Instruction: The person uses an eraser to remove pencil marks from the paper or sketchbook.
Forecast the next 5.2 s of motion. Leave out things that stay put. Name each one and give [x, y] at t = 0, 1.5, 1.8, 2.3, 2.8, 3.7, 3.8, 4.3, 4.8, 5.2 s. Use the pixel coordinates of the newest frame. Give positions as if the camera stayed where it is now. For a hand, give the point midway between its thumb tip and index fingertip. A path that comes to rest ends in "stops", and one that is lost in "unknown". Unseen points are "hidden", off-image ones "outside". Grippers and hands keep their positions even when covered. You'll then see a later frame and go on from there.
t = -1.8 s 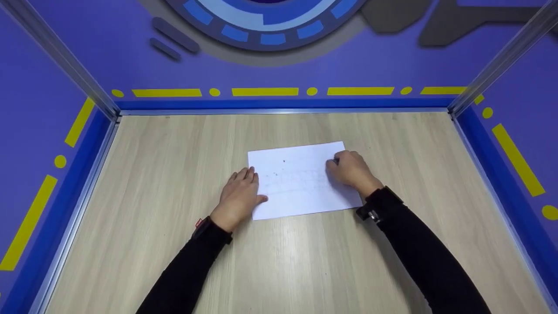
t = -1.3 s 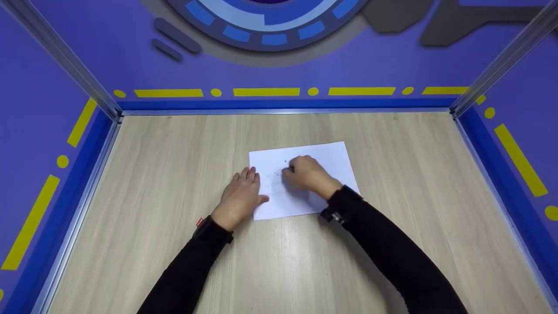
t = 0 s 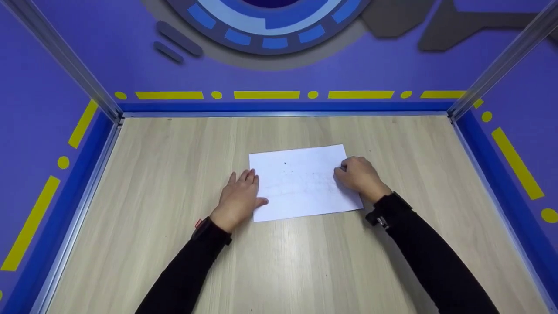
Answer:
small dark blue eraser: [344, 167] [269, 171] [305, 167] [349, 167] [304, 169] [295, 173] [310, 170] [349, 171] [319, 166] [275, 172]
right hand: [344, 177] [271, 177] [305, 177] [353, 177] [307, 178] [296, 179] [311, 181] [352, 181] [319, 175] [277, 180]

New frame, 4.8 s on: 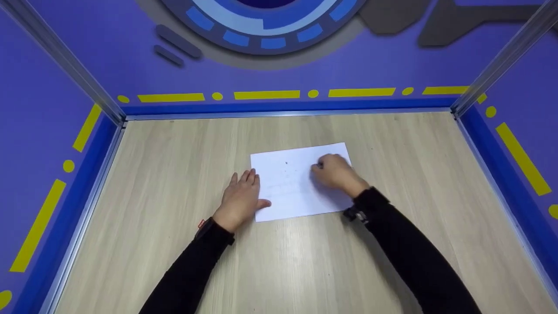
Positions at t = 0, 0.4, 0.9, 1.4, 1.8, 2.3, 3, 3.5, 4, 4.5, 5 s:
small dark blue eraser: [320, 165] [276, 171] [337, 164] [355, 164] [332, 164] [276, 169] [345, 153] [341, 158] [292, 170] [277, 174] [335, 170]
right hand: [320, 174] [279, 180] [337, 175] [357, 174] [332, 174] [278, 177] [346, 165] [339, 169] [294, 181] [279, 182] [335, 181]

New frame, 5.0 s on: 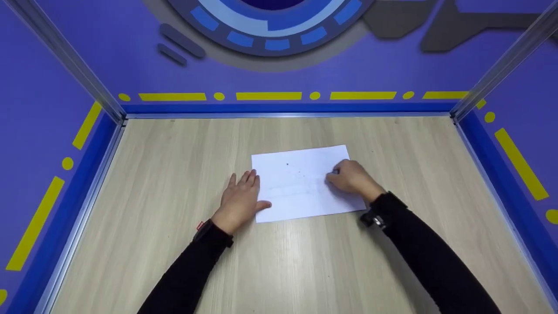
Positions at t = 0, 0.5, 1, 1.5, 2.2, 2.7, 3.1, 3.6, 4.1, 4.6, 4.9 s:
small dark blue eraser: [336, 172] [352, 172] [290, 176] [278, 179] [352, 174] [331, 177] [276, 179] [293, 179] [353, 177] [335, 175] [285, 182]
right hand: [336, 183] [350, 183] [293, 188] [280, 191] [354, 184] [331, 187] [280, 190] [296, 190] [354, 187] [336, 185] [287, 192]

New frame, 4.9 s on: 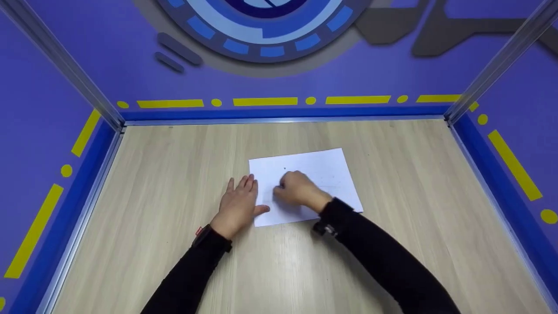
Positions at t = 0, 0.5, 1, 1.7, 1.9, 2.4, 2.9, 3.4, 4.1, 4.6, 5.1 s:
small dark blue eraser: [282, 186] [281, 185] [341, 181] [308, 180] [281, 184] [327, 178] [351, 179] [296, 177] [319, 176] [357, 177] [327, 175]
right hand: [284, 195] [284, 194] [345, 190] [311, 190] [288, 195] [331, 189] [355, 187] [300, 188] [324, 186] [359, 187] [328, 184]

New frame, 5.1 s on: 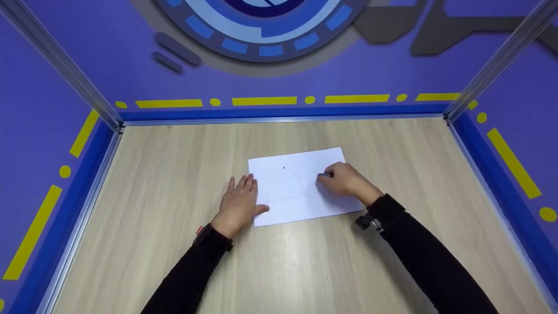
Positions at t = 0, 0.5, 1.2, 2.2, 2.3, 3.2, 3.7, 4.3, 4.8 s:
small dark blue eraser: [326, 174] [269, 181] [336, 173] [283, 185] [274, 185] [307, 181] [351, 179] [334, 181] [273, 186]
right hand: [328, 184] [272, 189] [338, 183] [285, 196] [276, 197] [308, 192] [353, 189] [334, 190] [276, 198]

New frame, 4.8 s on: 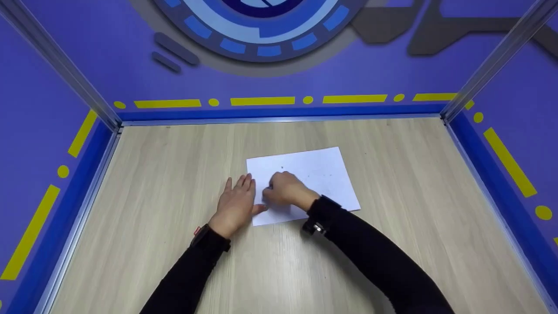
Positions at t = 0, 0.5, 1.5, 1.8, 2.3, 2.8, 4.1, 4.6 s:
small dark blue eraser: [271, 186] [283, 185] [353, 181] [348, 180] [280, 188] [274, 187] [337, 185] [282, 187]
right hand: [275, 198] [286, 197] [357, 192] [348, 190] [282, 199] [276, 197] [341, 193] [284, 198]

